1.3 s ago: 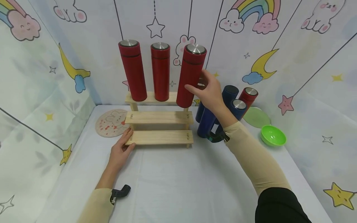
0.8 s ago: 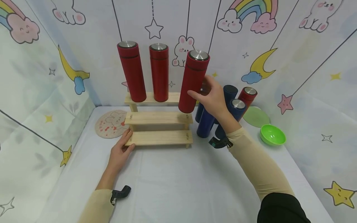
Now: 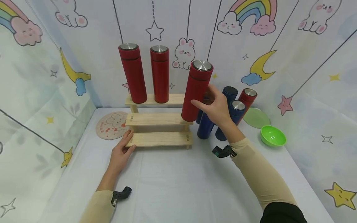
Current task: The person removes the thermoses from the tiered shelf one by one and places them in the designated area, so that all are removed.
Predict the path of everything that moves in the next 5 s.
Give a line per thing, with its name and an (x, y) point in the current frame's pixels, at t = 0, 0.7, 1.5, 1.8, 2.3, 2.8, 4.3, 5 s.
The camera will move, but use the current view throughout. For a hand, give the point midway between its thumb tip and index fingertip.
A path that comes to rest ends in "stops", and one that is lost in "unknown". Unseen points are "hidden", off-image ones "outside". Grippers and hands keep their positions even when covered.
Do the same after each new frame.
red thermos with steel lid: (196, 91) (205, 103) (224, 119) (238, 119) (245, 120) (252, 119) stops
right hand: (197, 93) (207, 104) (226, 120) (238, 121) (248, 121) (254, 120) (255, 122) (265, 108)

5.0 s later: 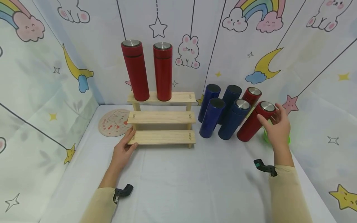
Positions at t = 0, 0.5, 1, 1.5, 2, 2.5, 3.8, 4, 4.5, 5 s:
right hand: (270, 108) (268, 89) (238, 83) (212, 82) (198, 81) (185, 80) (166, 77) (166, 77) (166, 77) (168, 78)

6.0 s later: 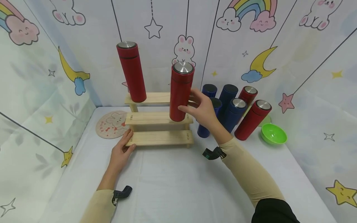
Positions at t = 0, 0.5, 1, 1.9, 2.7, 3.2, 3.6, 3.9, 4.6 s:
red thermos with steel lid: (181, 91) (195, 104) (207, 116) (224, 128) (225, 133) stops
right hand: (182, 97) (197, 111) (208, 122) (225, 133) (226, 137) stops

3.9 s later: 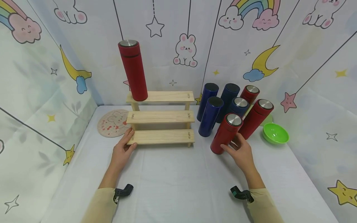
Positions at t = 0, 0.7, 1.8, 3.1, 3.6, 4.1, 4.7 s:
right hand: (227, 137) (228, 135) (223, 101) (168, 78) (157, 73) (147, 68) (140, 69)

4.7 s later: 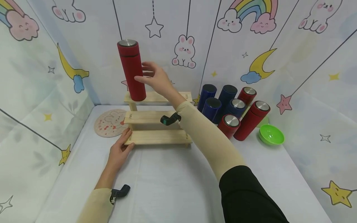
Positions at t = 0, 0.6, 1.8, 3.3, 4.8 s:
red thermos with steel lid: (132, 71) (132, 70) (144, 83) (182, 133) (250, 141)
right hand: (138, 70) (134, 71) (146, 85) (184, 135) (251, 143)

